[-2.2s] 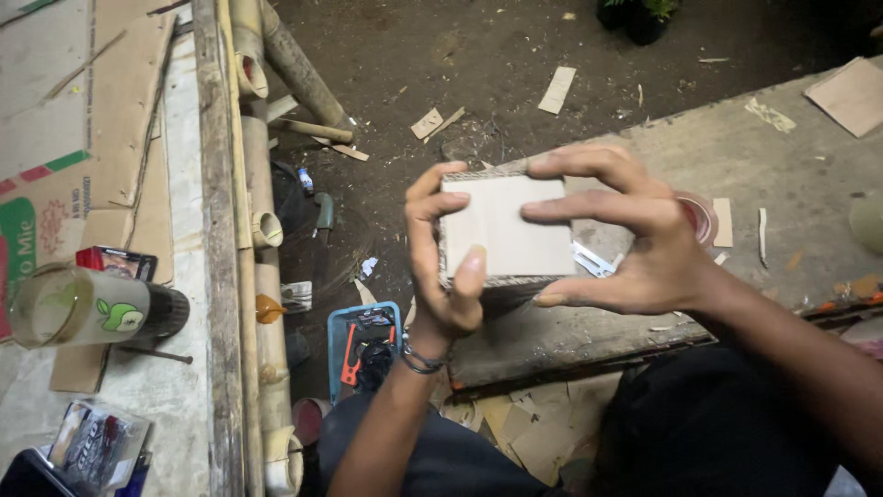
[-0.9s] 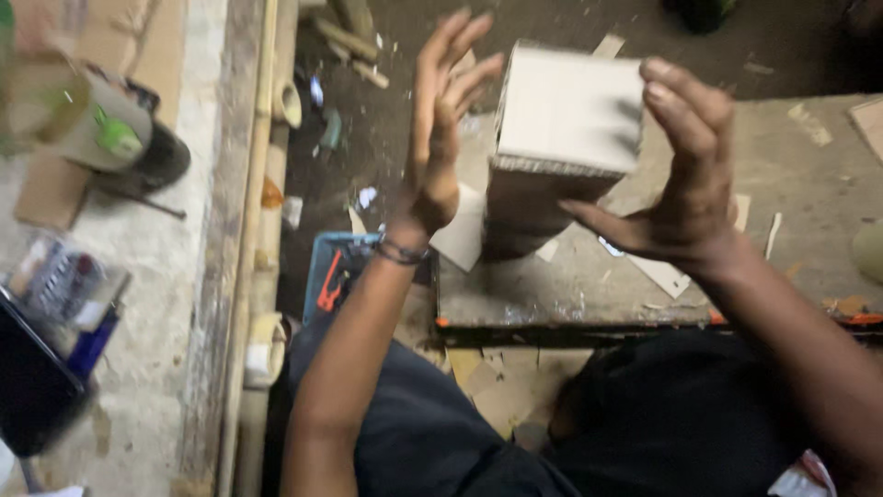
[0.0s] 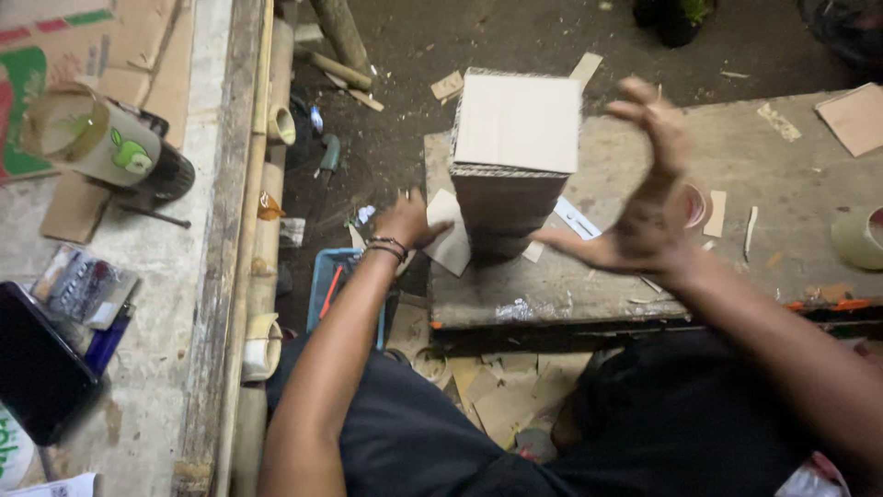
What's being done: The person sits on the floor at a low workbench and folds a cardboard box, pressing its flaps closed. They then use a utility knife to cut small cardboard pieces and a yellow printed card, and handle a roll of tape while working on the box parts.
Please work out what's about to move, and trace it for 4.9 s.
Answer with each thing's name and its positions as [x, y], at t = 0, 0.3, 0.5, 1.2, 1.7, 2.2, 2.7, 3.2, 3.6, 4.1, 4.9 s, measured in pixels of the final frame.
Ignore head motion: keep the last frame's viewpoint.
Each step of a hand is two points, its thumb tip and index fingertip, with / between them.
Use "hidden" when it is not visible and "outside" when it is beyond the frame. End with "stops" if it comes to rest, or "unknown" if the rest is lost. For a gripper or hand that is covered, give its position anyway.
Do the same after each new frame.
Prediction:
square cardboard piece with yellow printed side: [517, 121] [517, 121] [517, 121] [517, 121] [517, 121] [498, 75] [535, 269] [601, 333] [575, 374] [564, 363] [533, 351]
plain cardboard sheet: [447, 232] [447, 233] [436, 215] [290, 80] [269, 90] [275, 98] [409, 172] [593, 279] [571, 329] [555, 315] [522, 299]
tall taped cardboard box: [505, 197] [503, 199] [509, 191] [487, 147] [499, 174] stops
left hand: [465, 221]/[417, 184] [469, 233]/[432, 222] [449, 204]/[430, 201] [279, 106]/[268, 104] [253, 120]/[247, 107] [262, 127]/[254, 112] [382, 235]/[349, 213] [586, 316]/[570, 286] [553, 350]/[551, 340] [551, 351]/[548, 332] [517, 334]/[511, 315]
right hand: [531, 237]/[650, 110] [500, 228]/[588, 79] [513, 210]/[558, 104] [477, 172]/[525, 64] [485, 176]/[586, 36] [538, 129]/[547, 103] [626, 260]/[618, 240] [632, 321]/[638, 338] [606, 331]/[606, 315] [607, 334]/[580, 310] unknown

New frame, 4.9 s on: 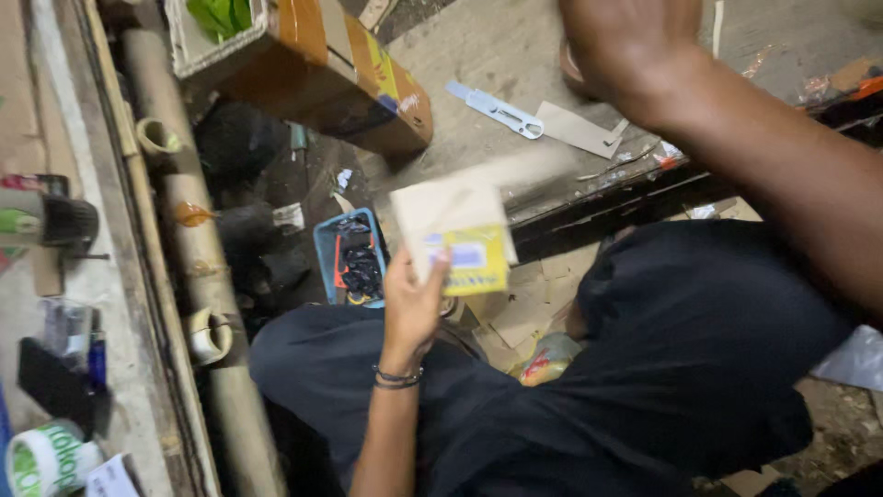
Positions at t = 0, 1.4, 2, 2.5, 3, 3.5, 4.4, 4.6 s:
square cardboard piece with yellow printed side: [468, 261] [471, 200] [457, 201] [487, 199] [513, 203] [511, 207] [517, 203] [517, 204]
plain cardboard sheet: [441, 214] [447, 166] [431, 173] [461, 163] [487, 165] [480, 167] [485, 162] [490, 164]
metal utility knife: [498, 110] [498, 110] [473, 95] [549, 24] [522, 125] [494, 133] [562, 155] [582, 138]
left hand: [449, 250]/[445, 233] [454, 192]/[434, 174] [436, 194]/[427, 188] [481, 196]/[416, 178] [504, 198]/[476, 161] [506, 198]/[469, 165] [507, 196]/[471, 161] [505, 198]/[475, 159]

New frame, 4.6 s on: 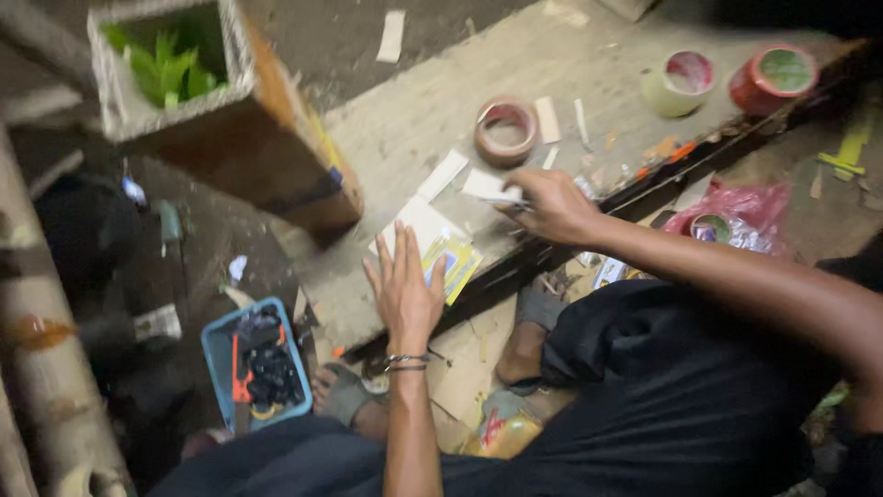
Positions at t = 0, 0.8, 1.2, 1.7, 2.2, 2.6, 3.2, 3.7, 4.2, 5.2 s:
square cardboard piece with yellow printed side: [453, 266] [422, 265] [416, 269] [419, 268] [427, 275] [430, 266] [434, 247] [437, 249] [430, 261] [431, 237]
plain cardboard sheet: [422, 232] [416, 231] [418, 232] [422, 234] [421, 236] [425, 229] [426, 222] [422, 217] [421, 219] [409, 209]
metal utility knife: [505, 202] [422, 180] [413, 167] [402, 184] [401, 188] [407, 181] [412, 162] [409, 157] [415, 140] [512, 171]
narrow cardboard strip: [441, 175] hidden hidden [435, 141] [435, 142] [426, 133] [421, 132] [412, 137] [420, 132] [424, 154]
left hand: [441, 262]/[407, 229] [417, 262]/[404, 225] [406, 263]/[403, 233] [423, 274]/[404, 232] [450, 303]/[418, 237] [452, 294]/[431, 231] [453, 269]/[422, 213] [457, 275]/[435, 217] [448, 288]/[437, 226] [452, 269]/[415, 205]
right hand: [497, 210]/[500, 187] [445, 175]/[435, 163] [445, 162]/[426, 134] [436, 178]/[424, 156] [435, 181]/[425, 160] [430, 169]/[429, 145] [432, 153]/[425, 116] [424, 153]/[412, 114] [436, 150]/[429, 115] [482, 187]/[481, 196]

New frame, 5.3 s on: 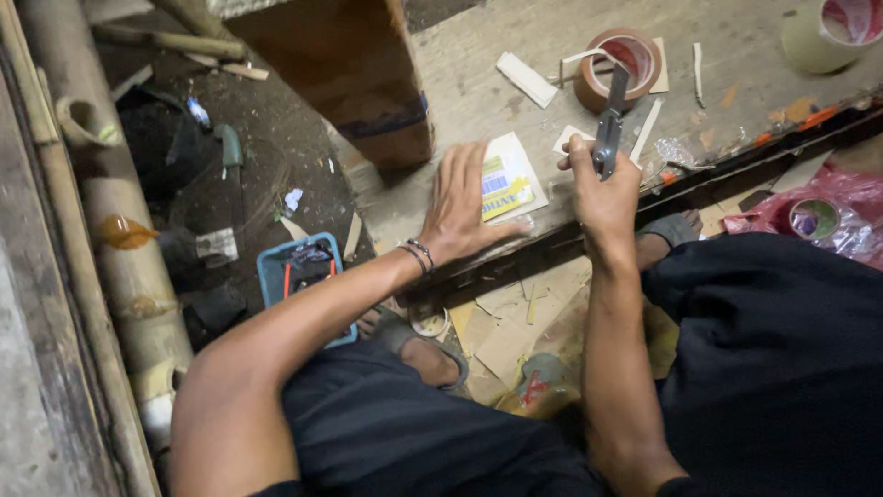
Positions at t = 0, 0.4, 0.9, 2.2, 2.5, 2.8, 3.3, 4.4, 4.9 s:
square cardboard piece with yellow printed side: [502, 184] [499, 187] [494, 193] [492, 200] [493, 200] [494, 200] [495, 200] [493, 200] [501, 201]
plain cardboard sheet: [506, 160] [499, 161] [488, 162] [491, 167] stops
metal utility knife: [610, 127] [552, 149] [539, 169] [534, 178] [534, 180] stops
left hand: [524, 226]/[486, 139] [480, 170]/[480, 155] [478, 241]/[454, 169] [477, 235]/[462, 179] [471, 215]/[462, 180] [476, 214]/[463, 180] [478, 215]/[464, 181] [476, 213]/[462, 176] [493, 228]/[499, 198]
right hand: [574, 142]/[568, 153] [525, 179]/[547, 166] [520, 197]/[534, 174] [519, 202]/[528, 181] stops

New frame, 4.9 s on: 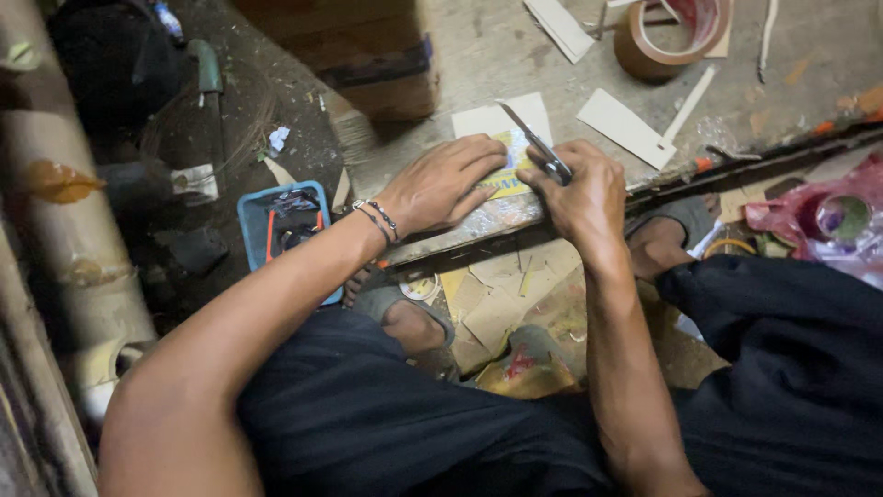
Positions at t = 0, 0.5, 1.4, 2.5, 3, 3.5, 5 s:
plain cardboard sheet: [497, 127] [512, 128] [508, 127] [511, 127] [508, 127] [504, 121] [521, 136]
metal utility knife: [539, 146] [590, 152] [546, 151] [585, 156] [578, 142] [618, 62] [580, 98]
left hand: [492, 195]/[503, 161] [493, 192]/[520, 158] [495, 193]/[523, 157] [493, 190]/[522, 154] [492, 194]/[520, 157] [492, 190]/[519, 154] [516, 144]/[506, 166]
right hand: [524, 174]/[538, 150] [584, 176]/[574, 177] [550, 174]/[561, 184] [545, 177]/[572, 170] [551, 165]/[570, 166] [578, 95]/[584, 100] [539, 135]/[555, 127]

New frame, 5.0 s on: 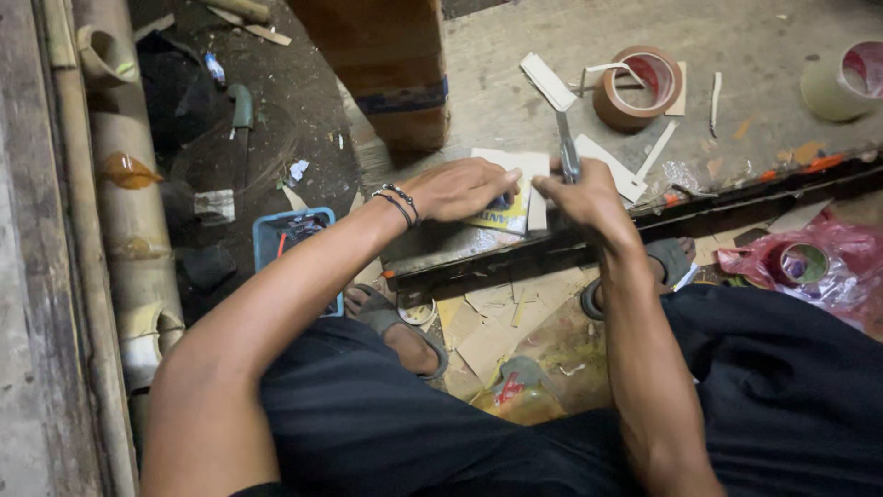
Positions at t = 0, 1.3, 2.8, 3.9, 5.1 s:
square cardboard piece with yellow printed side: [499, 207] [500, 182] [509, 190] stops
plain cardboard sheet: [517, 174] [524, 180] [534, 194] stops
metal utility knife: [567, 146] [568, 163] [557, 172] [568, 168] [567, 169]
left hand: [513, 177]/[504, 199] [455, 174]/[459, 161] [471, 191]/[486, 205] [484, 191]/[492, 192] [488, 189]/[489, 188]
right hand: [533, 175]/[547, 170] [539, 185]/[557, 162] [527, 204]/[550, 200] [536, 202]/[549, 199] [540, 195]/[549, 200]

